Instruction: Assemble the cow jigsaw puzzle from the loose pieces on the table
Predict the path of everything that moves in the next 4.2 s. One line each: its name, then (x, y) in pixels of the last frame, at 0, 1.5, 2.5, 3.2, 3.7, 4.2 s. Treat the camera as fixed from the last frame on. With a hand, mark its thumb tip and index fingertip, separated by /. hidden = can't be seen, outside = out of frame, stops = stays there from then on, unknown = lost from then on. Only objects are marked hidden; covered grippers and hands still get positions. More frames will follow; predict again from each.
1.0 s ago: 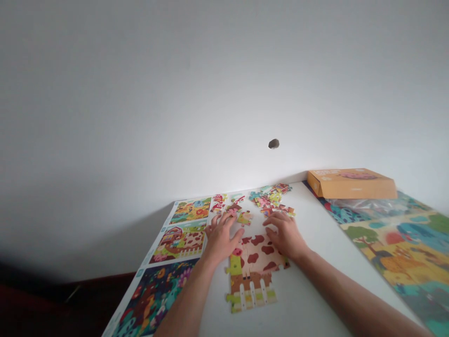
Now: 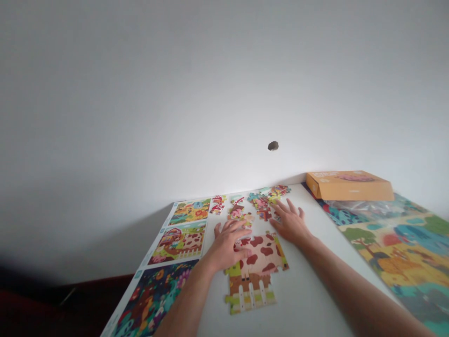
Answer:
assembled cow puzzle section: (253, 271) (246, 279) (243, 290) (243, 289) (250, 287) (260, 285)
green puzzle piece: (274, 201) (264, 230) (262, 232) (261, 236) (258, 233) (251, 232)
left hand: (250, 254)/(252, 233) (255, 267)/(259, 259) (256, 261)/(257, 233) (256, 261)/(257, 233) (259, 258)/(258, 231) (242, 239)/(248, 237)
right hand: (274, 218)/(271, 205) (268, 240)/(259, 228) (268, 233)/(261, 223) (268, 233)/(256, 226) (260, 237)/(258, 228) (271, 250)/(258, 220)

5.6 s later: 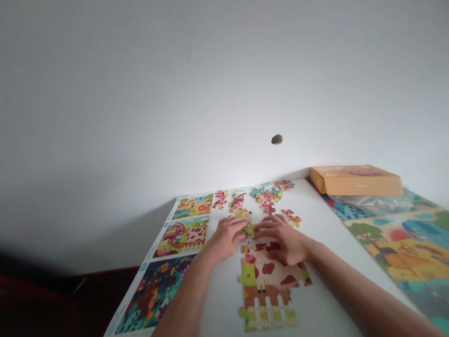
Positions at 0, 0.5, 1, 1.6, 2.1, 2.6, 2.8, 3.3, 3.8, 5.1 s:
left hand: (243, 235)/(252, 223) (243, 240)/(252, 235) (244, 241)/(253, 236) (247, 241)/(252, 237) (244, 237)/(250, 239) (249, 242)/(253, 230) (248, 240)/(252, 229) (243, 237)/(251, 230) (242, 238)/(251, 230) (246, 237)/(248, 228)
right hand: (274, 256)/(254, 241) (274, 257)/(255, 247) (274, 258)/(255, 247) (273, 256)/(256, 248) (270, 257)/(257, 248) (266, 260)/(257, 247) (266, 259)/(256, 246) (267, 257)/(258, 246) (267, 255)/(260, 246) (268, 253)/(261, 247)

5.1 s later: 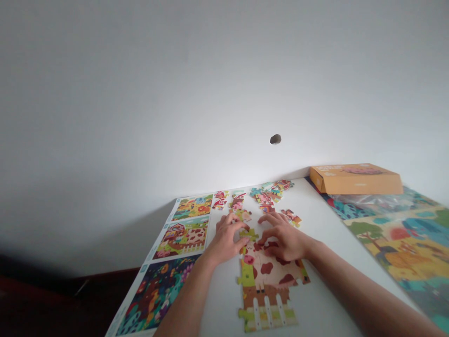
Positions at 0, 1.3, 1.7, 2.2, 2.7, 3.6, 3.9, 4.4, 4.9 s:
assembled cow puzzle section: (270, 279) (264, 274) (259, 275) stops
dark red puzzle piece: (268, 208) (268, 208) (268, 208) (268, 208) (263, 212) (260, 216) (256, 219) (246, 217) (246, 213)
yellow-green and peach puzzle piece: (243, 215) (249, 220) (249, 220) (248, 219) (241, 215) (241, 216) (240, 216) (232, 213) (232, 213)
orange and red puzzle piece: (293, 218) (289, 215) (290, 208) stops
left hand: (246, 238)/(247, 229) (255, 247)/(257, 235) (253, 247)/(259, 245) (252, 248)/(259, 232) (249, 235)/(250, 222) (261, 245)/(261, 223) (262, 243)/(262, 224) (240, 222)/(242, 222) (239, 223)/(243, 226)
right hand: (268, 253)/(261, 247) (283, 217)/(285, 213) (291, 209)/(294, 206) (279, 215)/(274, 205) (267, 225)/(263, 209) (268, 216)/(268, 202) (265, 224)/(261, 209) (287, 211)/(282, 202) (288, 209)/(281, 206)

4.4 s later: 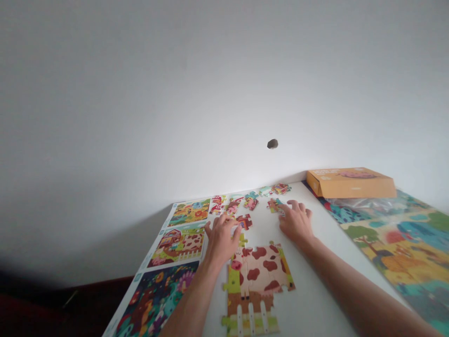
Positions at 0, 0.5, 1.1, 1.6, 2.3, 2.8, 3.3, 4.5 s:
white fence puzzle piece: hidden hidden hidden hidden (253, 208) (254, 218) (266, 228) (258, 237)
left hand: (238, 227)/(240, 227) (236, 229)/(240, 231) (246, 234)/(248, 226) (246, 233)/(247, 225) (244, 235)/(246, 225) (233, 233)/(241, 233) (238, 236)/(244, 235) (252, 241)/(254, 230)
right hand: (284, 216)/(279, 207) (286, 213)/(278, 210) (258, 217)/(256, 208) (266, 210)/(262, 210) (257, 219)/(253, 208) (259, 223)/(253, 215) (265, 221)/(268, 223) (259, 224)/(260, 221)

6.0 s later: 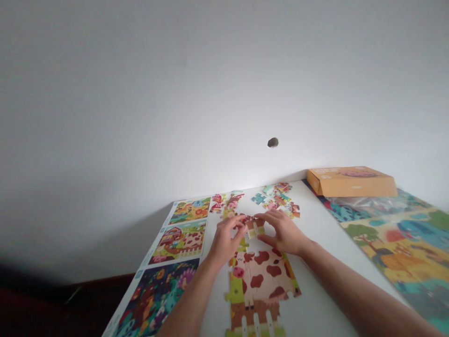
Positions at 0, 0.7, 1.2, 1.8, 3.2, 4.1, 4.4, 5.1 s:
assembled cow puzzle section: (259, 291) (257, 287) (236, 259) (237, 258) (241, 264) (247, 264) (253, 267) (256, 272)
green puzzle piece: (241, 246) (240, 244) hidden hidden (225, 230) hidden hidden hidden
white fence puzzle piece: (255, 227) (262, 226) (263, 249) (264, 264) (269, 276) (273, 283) (280, 286) (284, 293)
left hand: (243, 227)/(246, 219) (250, 257)/(251, 224) (229, 234)/(241, 232) (244, 245)/(247, 234) (252, 281)/(266, 255) (239, 231)/(244, 233) (243, 234)/(249, 236) (246, 238)/(251, 242)
right hand: (261, 235)/(254, 219) (267, 232)/(268, 230) (270, 260)/(258, 246) (271, 273)/(262, 257) (268, 249)/(263, 244) (270, 245)/(260, 234) (263, 240)/(264, 235) (274, 222)/(273, 226)

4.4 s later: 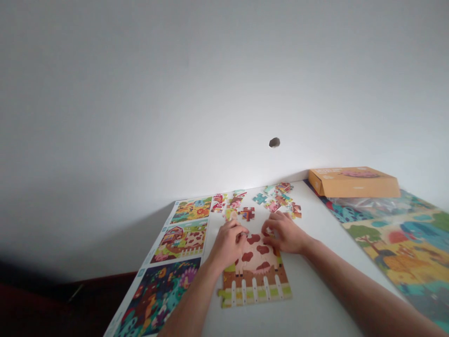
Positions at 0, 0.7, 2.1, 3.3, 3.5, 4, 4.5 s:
orange and red puzzle piece: (295, 211) (295, 211) hidden (292, 216) (294, 216) (297, 217) (301, 218)
left hand: (244, 234)/(250, 236) (247, 238)/(252, 242) (247, 238)/(253, 241) (248, 237)/(252, 242) (248, 237)/(253, 242) (248, 238)/(253, 242) (236, 228)/(237, 222)
right hand: (264, 240)/(265, 235) (275, 222)/(274, 226) (281, 211)/(281, 205) (294, 201)/(296, 199) (292, 204)/(293, 201) (291, 209)/(283, 202) (265, 223)/(260, 210)

